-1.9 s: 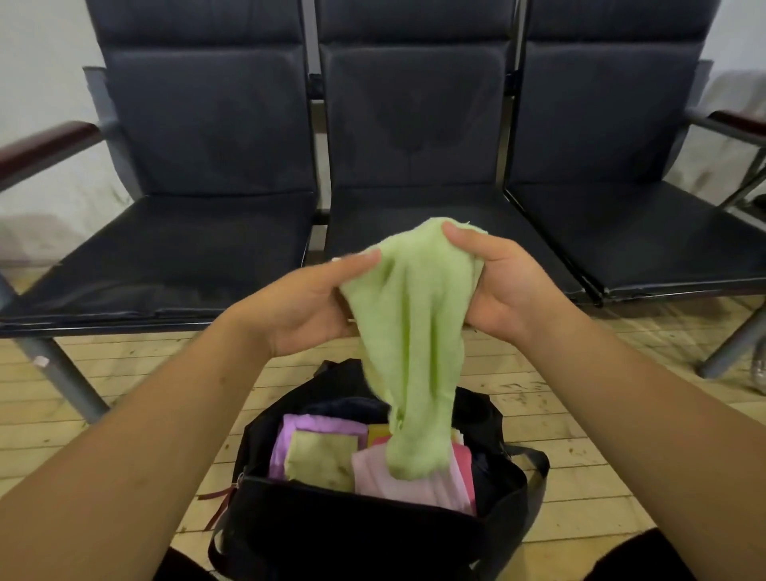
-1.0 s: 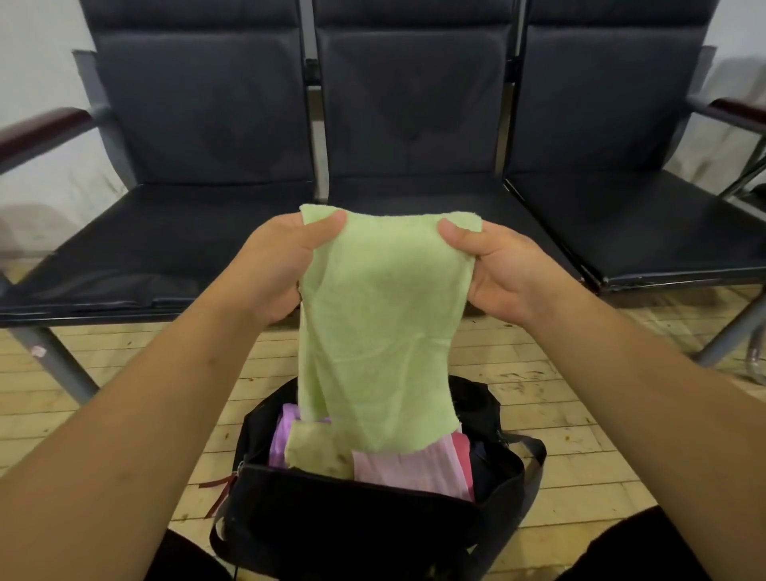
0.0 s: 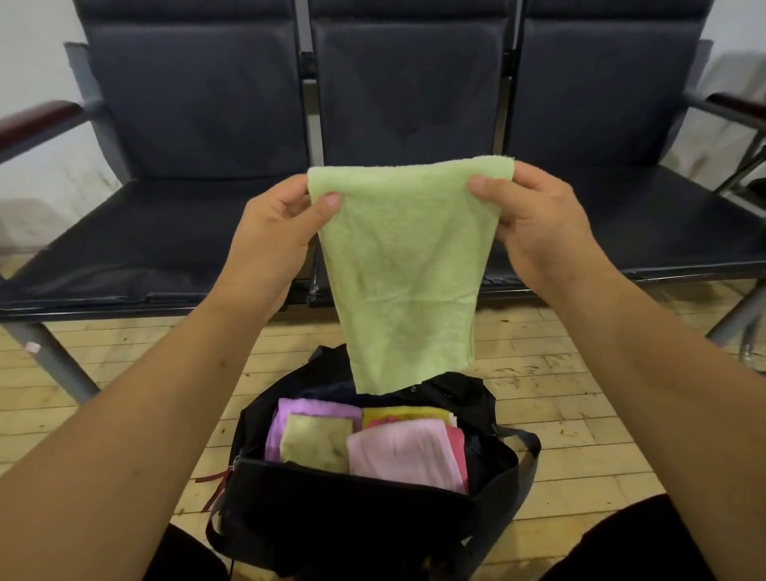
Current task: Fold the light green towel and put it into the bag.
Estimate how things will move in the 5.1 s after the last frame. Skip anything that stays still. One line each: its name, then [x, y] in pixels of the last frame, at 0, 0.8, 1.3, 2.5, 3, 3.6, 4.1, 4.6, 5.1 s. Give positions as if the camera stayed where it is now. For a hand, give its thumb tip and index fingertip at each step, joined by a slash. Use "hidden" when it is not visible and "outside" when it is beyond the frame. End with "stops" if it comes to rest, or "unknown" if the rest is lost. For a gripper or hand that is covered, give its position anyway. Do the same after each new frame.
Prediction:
light green towel: [407, 266] [404, 300] [414, 312] [386, 270] [404, 283] [380, 357] [303, 399] [305, 449] [304, 433]
black duffel bag: [371, 483] [371, 483] [371, 483] [371, 483] [371, 483] [355, 488] [342, 489] [359, 463] [361, 464]
left hand: [336, 196]/[348, 177] [364, 229]/[398, 232] [365, 243]/[379, 245] [336, 248]/[335, 230] [319, 224]/[323, 225] [308, 438]/[301, 443] [269, 495]/[286, 479] [252, 506]/[262, 497] [239, 499]/[247, 480]
right hand: [473, 187]/[461, 173] [459, 189]/[446, 204] [448, 216]/[438, 195] [436, 247]/[434, 232] [470, 175]/[408, 214] [384, 346]/[374, 329] [311, 393]/[306, 379] [324, 466]/[330, 440] [269, 482]/[263, 463]

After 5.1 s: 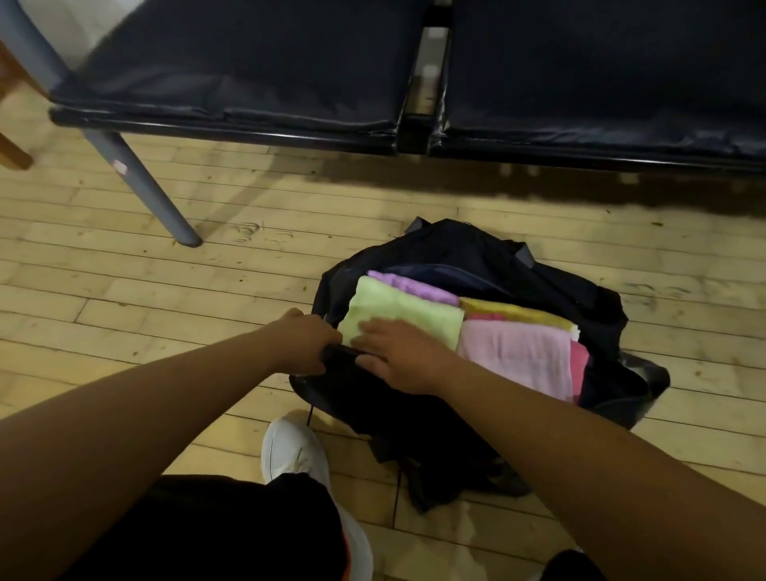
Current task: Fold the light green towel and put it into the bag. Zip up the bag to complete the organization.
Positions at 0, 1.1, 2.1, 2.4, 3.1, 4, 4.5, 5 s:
light green towel: [402, 314] [390, 331] [397, 351] stops
black duffel bag: [473, 365] [437, 334] [441, 337] [444, 340] [454, 346] [489, 379] [488, 372] [467, 358]
left hand: [327, 363]/[334, 346] [328, 311]/[314, 315] [362, 242]/[355, 250] [362, 237]/[356, 250] [390, 230]/[399, 226] [533, 388]/[553, 359] [541, 394]/[534, 377] [579, 401]/[562, 370]
right hand: [360, 356]/[352, 334] [356, 312]/[354, 306] [405, 257]/[417, 226] [440, 285]/[443, 259] [519, 273]/[518, 253] [594, 389]/[589, 348] [663, 394]/[669, 353] [647, 381]/[633, 358]

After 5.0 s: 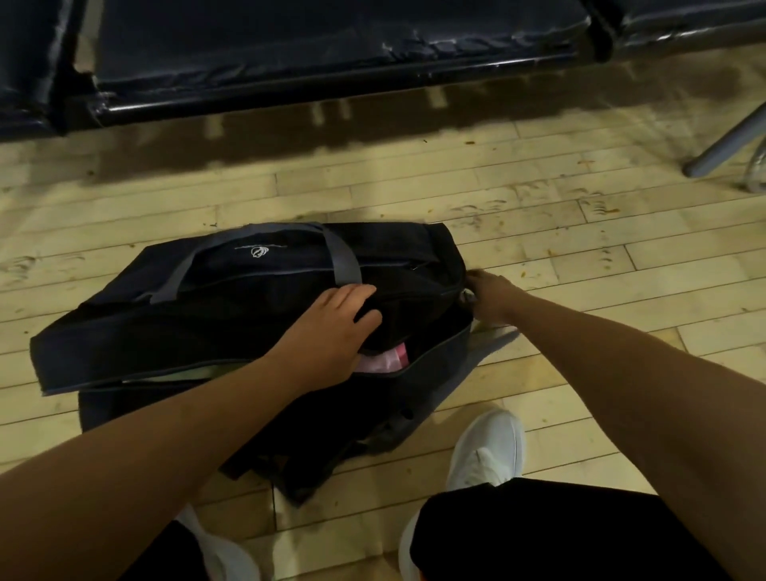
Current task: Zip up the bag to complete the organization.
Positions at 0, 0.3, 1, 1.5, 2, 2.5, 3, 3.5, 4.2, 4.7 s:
black duffel bag: [263, 347] [266, 337] [286, 342] [289, 337] [292, 339] [293, 340] [296, 342] [272, 363] [251, 375] [217, 384]
left hand: [383, 352]/[371, 323] [405, 344]/[424, 294] [490, 313]/[481, 288] [501, 312]/[487, 293] [487, 304]/[487, 298] [474, 299]/[467, 303] [450, 293]/[452, 303] [303, 346]/[294, 363] [114, 363]/[109, 383] outside
right hand: [466, 302]/[455, 283] [482, 286]/[479, 299] [492, 311]/[491, 309] [513, 322]/[499, 310] [494, 301]/[493, 312] [486, 302]/[496, 315] [489, 296]/[502, 308] [473, 283]/[478, 254] [366, 310]/[365, 315] [129, 384]/[138, 325]

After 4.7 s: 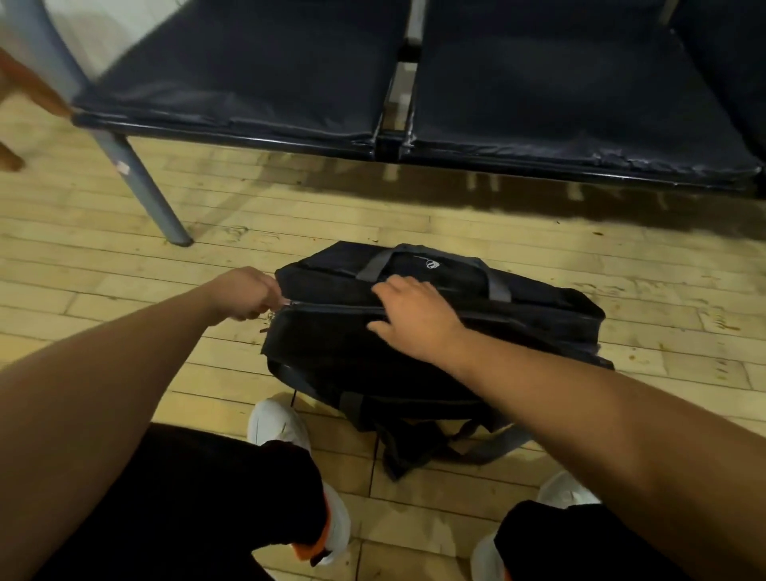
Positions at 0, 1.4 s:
left hand: [272, 308]/[276, 312] [347, 192]/[348, 207]
right hand: [370, 321]/[378, 287] [436, 198]/[447, 209]

